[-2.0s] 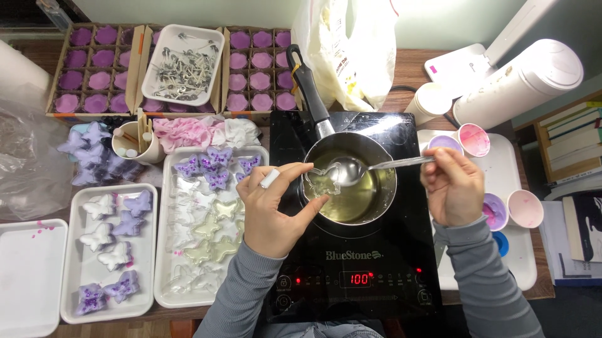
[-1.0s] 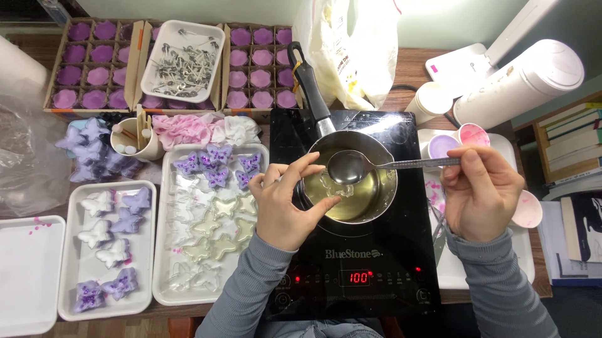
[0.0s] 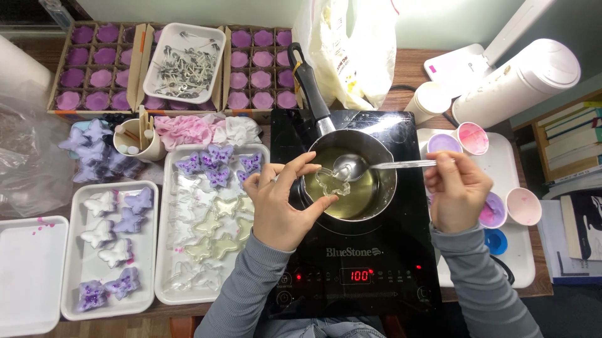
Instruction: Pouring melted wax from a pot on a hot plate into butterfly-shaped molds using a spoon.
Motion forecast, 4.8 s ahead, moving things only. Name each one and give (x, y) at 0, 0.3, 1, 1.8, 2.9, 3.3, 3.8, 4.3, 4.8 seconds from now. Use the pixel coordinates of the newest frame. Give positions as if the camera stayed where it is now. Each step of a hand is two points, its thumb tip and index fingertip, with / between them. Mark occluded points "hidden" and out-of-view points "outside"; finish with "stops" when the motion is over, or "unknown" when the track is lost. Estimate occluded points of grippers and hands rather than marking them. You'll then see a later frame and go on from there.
metal spoon: (381, 166) (372, 175) (351, 178) stops
clear butterfly mold: (333, 183) (337, 183) (343, 188) (268, 229) (201, 294) (207, 292) (195, 289) (200, 285) (207, 281)
left hand: (336, 201)/(313, 153) (339, 202)/(317, 156) (342, 208)/(325, 163) (280, 248)/(256, 210) (215, 305)/(197, 276) (216, 301)/(201, 271) (207, 299)/(189, 269) (211, 294)/(196, 265) (211, 291)/(198, 264)
right hand: (443, 156)/(433, 155) (418, 161)/(409, 160) (368, 202)/(379, 165) (292, 240)/(291, 198) (225, 303)/(214, 277) (228, 298)/(221, 272) (217, 295)/(208, 272) (222, 291)/(214, 269) (225, 287)/(217, 266)

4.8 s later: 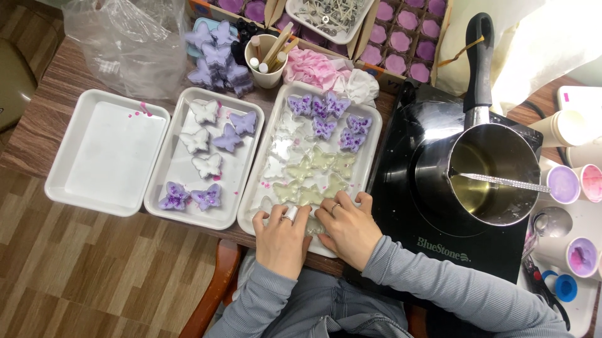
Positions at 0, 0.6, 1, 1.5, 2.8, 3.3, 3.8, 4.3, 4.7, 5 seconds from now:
metal spoon: (495, 179) (495, 179) (495, 179) (495, 179) (495, 179) (495, 179) (506, 175) (516, 183) (486, 192) (505, 184)
clear butterfly mold: hidden (303, 223) (293, 219) (289, 222) (451, 223) (465, 215) (459, 186) (462, 178) (465, 173) (475, 172)
left hand: (309, 236)/(308, 206) (297, 237)/(292, 206) (292, 232)/(284, 202) (289, 231)/(281, 200) (458, 244)/(472, 198) (485, 237)/(481, 186) (483, 213)/(477, 166) (483, 204)/(482, 158) (486, 194)/(489, 151) (493, 192)/(496, 148)
right hand: (322, 237)/(320, 214) (316, 238)/(315, 213) (302, 237)/(295, 212) (299, 236)/(291, 207) (477, 252)/(492, 218) (582, 188)/(601, 176) (558, 183)/(560, 175) (581, 197)/(571, 187) (559, 202)/(545, 195) (586, 203)/(573, 196)

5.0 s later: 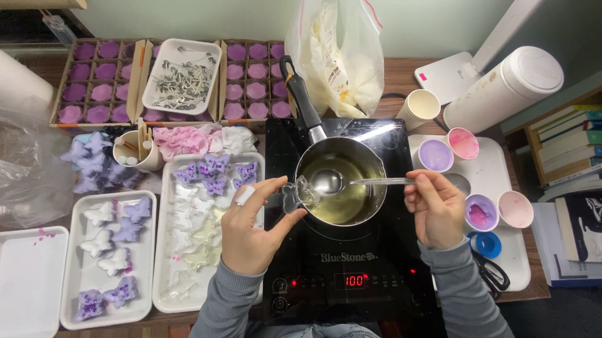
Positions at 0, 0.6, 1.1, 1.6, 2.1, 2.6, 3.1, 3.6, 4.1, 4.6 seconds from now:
metal spoon: (365, 182) (388, 168) (387, 175) (394, 174) (362, 182) (353, 193) (374, 165) (383, 157) (381, 165) (385, 166)
clear butterfly mold: (300, 194) (330, 188) (331, 186) (328, 187) (314, 184) (312, 184) (315, 184) (326, 183) stops
left hand: (302, 212)/(282, 178) (333, 207)/(315, 175) (335, 205)/(316, 172) (331, 207)/(313, 175) (317, 206)/(295, 174) (316, 205)/(294, 174) (319, 206)/(297, 173) (329, 204)/(309, 172) stops
right hand: (422, 177)/(412, 174) (467, 162)/(457, 160) (467, 178)/(457, 176) (484, 178)/(471, 180) (409, 176)/(401, 172) (402, 179)/(392, 177) (439, 160)/(430, 156) (459, 146)/(449, 145) (457, 157)/(449, 158) (469, 161)/(457, 162)

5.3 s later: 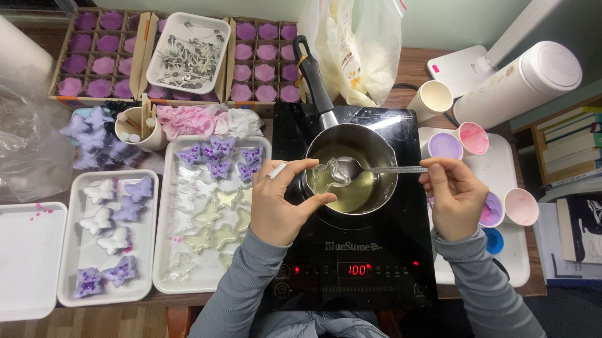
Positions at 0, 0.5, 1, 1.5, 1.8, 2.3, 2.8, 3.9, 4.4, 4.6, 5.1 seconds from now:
metal spoon: (378, 170) (361, 175) (352, 179) stops
clear butterfly mold: (330, 176) (328, 181) (326, 192) (287, 220) (248, 241) (195, 268) (190, 275) (205, 265) stops
clear butterfly mold: (181, 267) (181, 267) (181, 267) (181, 267) (181, 267) hidden hidden hidden (177, 268) (174, 269) (168, 270)
left hand: (333, 199)/(313, 166) (333, 204)/(313, 169) (327, 219)/(307, 179) (283, 251)/(262, 214) (242, 274)/(217, 238) (180, 299)/(155, 269) (183, 297)/(162, 273) (195, 287)/(173, 259) (179, 282)/(159, 259) (175, 282)/(153, 258) (173, 281)/(142, 256)
right hand: (432, 165)/(425, 162) (403, 172)/(400, 163) (380, 194)/(390, 173) (292, 241)/(280, 203) (249, 263)/(228, 226) (190, 291)/(166, 258) (186, 290)/(161, 269) (201, 277)/(185, 256) (197, 276)/(182, 253) (196, 277)/(181, 256) (201, 275)/(187, 254)

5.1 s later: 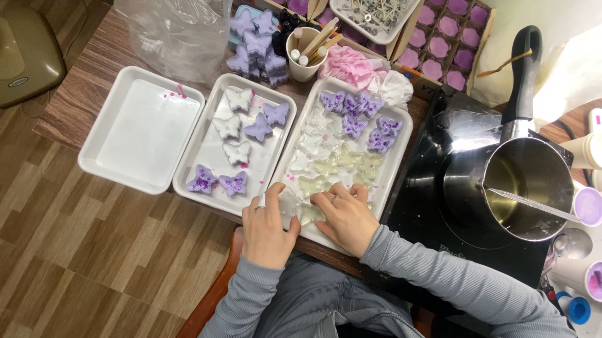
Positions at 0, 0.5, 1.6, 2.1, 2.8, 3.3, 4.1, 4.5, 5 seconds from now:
metal spoon: (523, 200) (523, 200) (523, 200) (523, 200) (527, 202) (524, 209) (528, 203) (576, 201) (573, 209)
clear butterfly mold: (290, 206) (293, 210) (454, 230) (520, 240) (509, 203) (508, 203) (515, 202) (522, 200) (528, 199)
left hand: (294, 219)/(281, 183) (303, 222)/(292, 184) (454, 256)/(462, 203) (513, 259)/(515, 208) (507, 224)/(504, 177) (506, 226)/(510, 185) (511, 222)/(519, 179) (522, 221)/(524, 183) (528, 219)/(531, 179)
right hand: (318, 225)/(314, 199) (322, 223)/(322, 200) (458, 249)/(489, 212) (559, 261)/outside (572, 223)/(586, 210) (598, 229)/(584, 219) outside outside outside

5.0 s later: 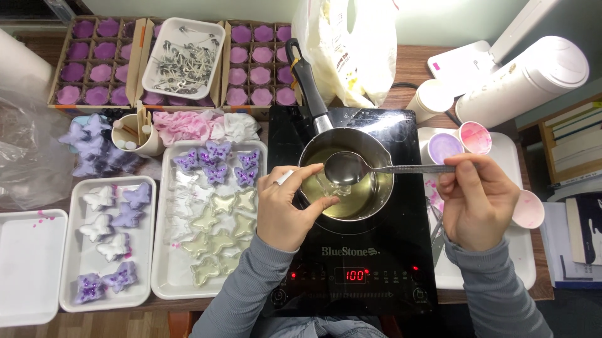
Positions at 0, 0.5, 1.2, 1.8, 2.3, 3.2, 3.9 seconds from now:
metal spoon: (388, 169) (392, 176) (369, 179) (363, 187) (381, 162) (386, 166) (398, 162)
clear butterfly mold: (333, 183) (331, 184) (316, 184) (317, 182) (320, 185) (332, 181) (329, 181)
left hand: (336, 201)/(319, 168) (335, 203)/(317, 170) (318, 201)/(301, 170) (315, 201)/(298, 170) (320, 203)/(305, 173) (335, 196)/(310, 151) (335, 199)/(310, 155)
right hand: (467, 163)/(451, 164) (480, 177)/(463, 178) (418, 173)/(410, 169) (414, 175)/(403, 173) (449, 158)/(436, 155) (462, 160)/(451, 158) (479, 158)/(465, 156)

